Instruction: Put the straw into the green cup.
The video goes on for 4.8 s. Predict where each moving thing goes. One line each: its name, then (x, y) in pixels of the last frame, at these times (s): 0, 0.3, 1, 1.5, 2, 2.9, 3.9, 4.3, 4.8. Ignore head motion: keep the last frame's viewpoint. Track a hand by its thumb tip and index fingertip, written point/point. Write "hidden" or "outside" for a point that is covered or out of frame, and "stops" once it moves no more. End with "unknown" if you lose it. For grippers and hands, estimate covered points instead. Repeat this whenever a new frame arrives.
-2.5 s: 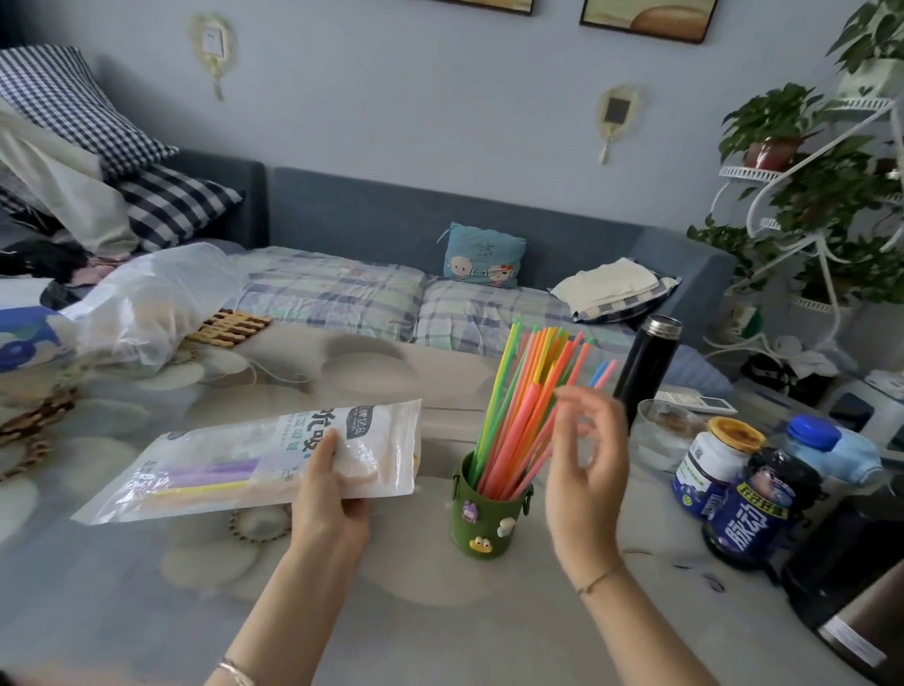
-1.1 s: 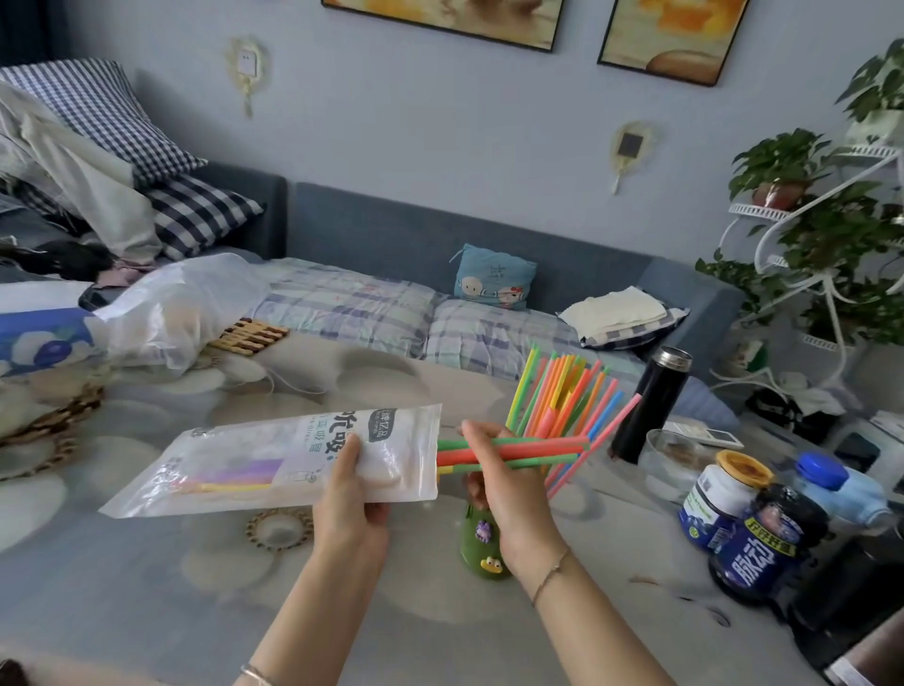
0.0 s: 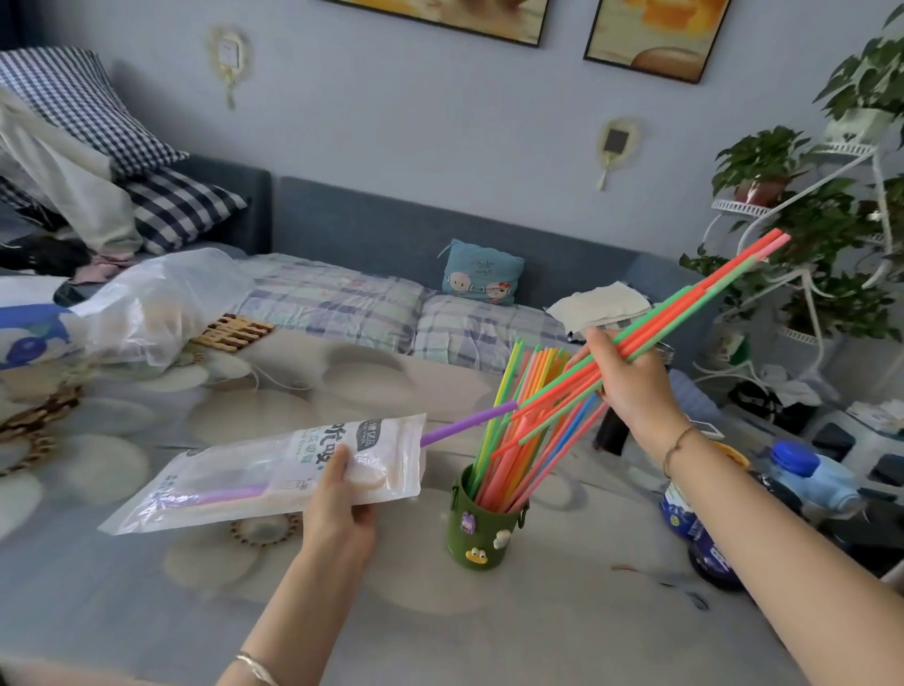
clear plastic straw wrapper: (280, 477) (270, 481) (220, 470) (222, 469) (226, 470) (228, 458) (243, 457) (237, 386) (328, 264)
bunch of red and green straws: (643, 335) (642, 337) (548, 387) (515, 425) (511, 424) hidden hidden hidden hidden
single purple straw: (431, 437) (431, 437) (431, 437) (431, 437) (431, 437) (558, 376) (495, 447) stops
bunch of yellow, orange and purple straws: (212, 499) (212, 499) (212, 499) (212, 499) (212, 499) (212, 499) (212, 499) (180, 377) (354, 391)
left hand: (356, 439)/(354, 439) (349, 442)/(344, 448) (318, 431)/(306, 440) (319, 433)/(309, 441) (325, 432)/(314, 440) (321, 426)/(315, 430) (332, 429)/(324, 432) (354, 416)/(342, 407) (383, 352)/(374, 341)
right hand: (591, 326)/(576, 363) (590, 327)/(574, 367) (497, 400)/(516, 406) (503, 373)/(532, 368) (523, 354)/(537, 307) (613, 317)/(594, 344) (508, 395)/(520, 351) (446, 455)/(398, 445) (399, 459)/(379, 458)

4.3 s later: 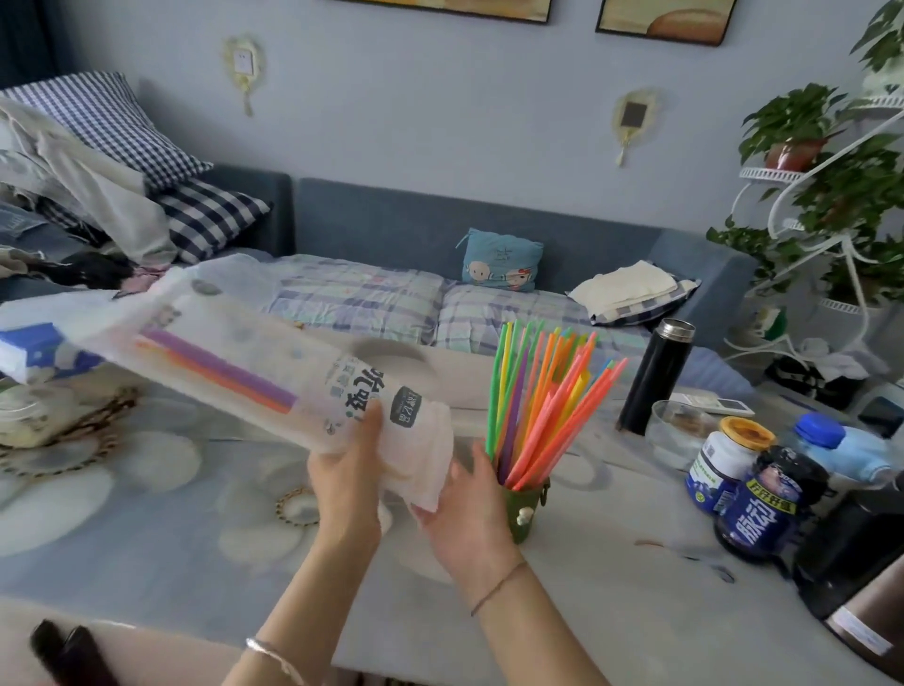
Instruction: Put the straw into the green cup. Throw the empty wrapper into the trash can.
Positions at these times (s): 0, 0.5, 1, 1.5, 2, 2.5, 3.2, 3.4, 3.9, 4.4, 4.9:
clear plastic straw wrapper: (268, 379) (342, 262) (231, 359) (291, 397) (291, 427) (340, 485) stops
bunch of yellow, orange and purple straws: (219, 372) (372, 379) (460, 400) (569, 361) (633, 338) (559, 375) (530, 389) (541, 404) (529, 391) (525, 405) (517, 412)
large bunch of multicolored straws: (540, 407) (540, 407) (540, 407) (540, 407) (540, 407) (540, 407) (542, 386) (551, 384) (539, 382) (543, 387) (534, 395)
left hand: (375, 403)/(364, 395) (398, 342)/(389, 332) (311, 351)/(308, 363) (327, 389)/(348, 400) (345, 421)/(350, 438) (402, 472)/(405, 494) (555, 366)/(482, 330) (561, 375)/(493, 340) (556, 448)/(538, 403) (557, 447)/(524, 393) (475, 506)/(438, 429)
right hand: (464, 437)/(418, 429) (419, 442)/(400, 441) (492, 375)/(497, 381) (497, 344)/(482, 376) (554, 343)/(543, 383) (513, 377)/(520, 412) (510, 410)/(532, 386) (560, 396)/(613, 360) (491, 381)/(519, 342) (508, 401)/(545, 350) (520, 471)/(573, 439)

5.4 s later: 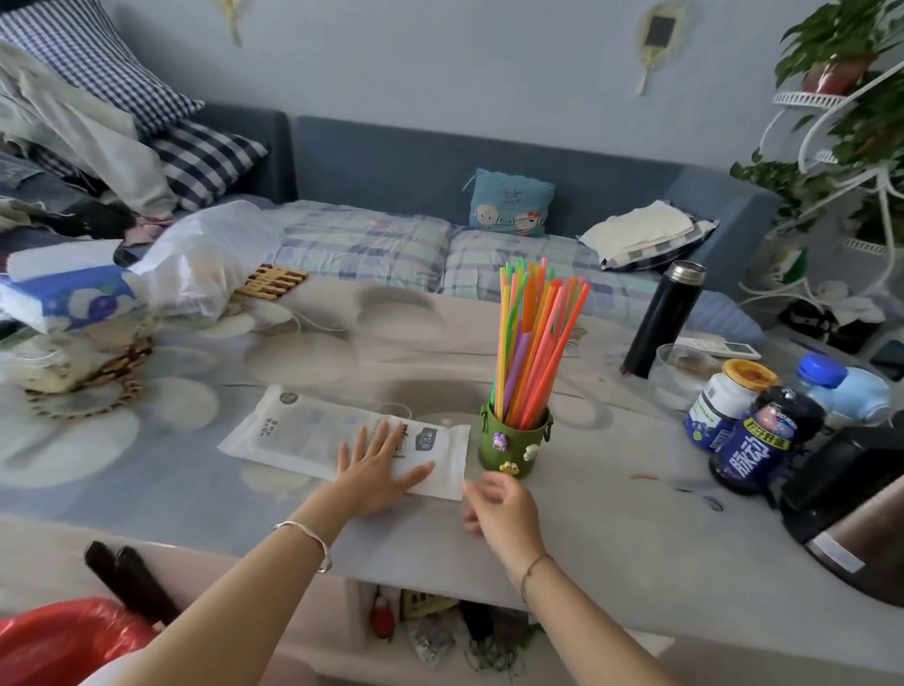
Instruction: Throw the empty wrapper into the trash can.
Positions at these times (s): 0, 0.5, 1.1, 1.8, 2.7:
clear plastic straw wrapper: (343, 441) (349, 435) (408, 461) (255, 318) outside
left hand: (425, 467)/(396, 421) (425, 357)/(413, 355) (423, 419)/(420, 422) (225, 352)/(245, 361) outside
right hand: (461, 482)/(476, 475) (456, 423)/(455, 439) (483, 362)/(470, 363) (331, 366)/(330, 384) (108, 603)/(103, 605)

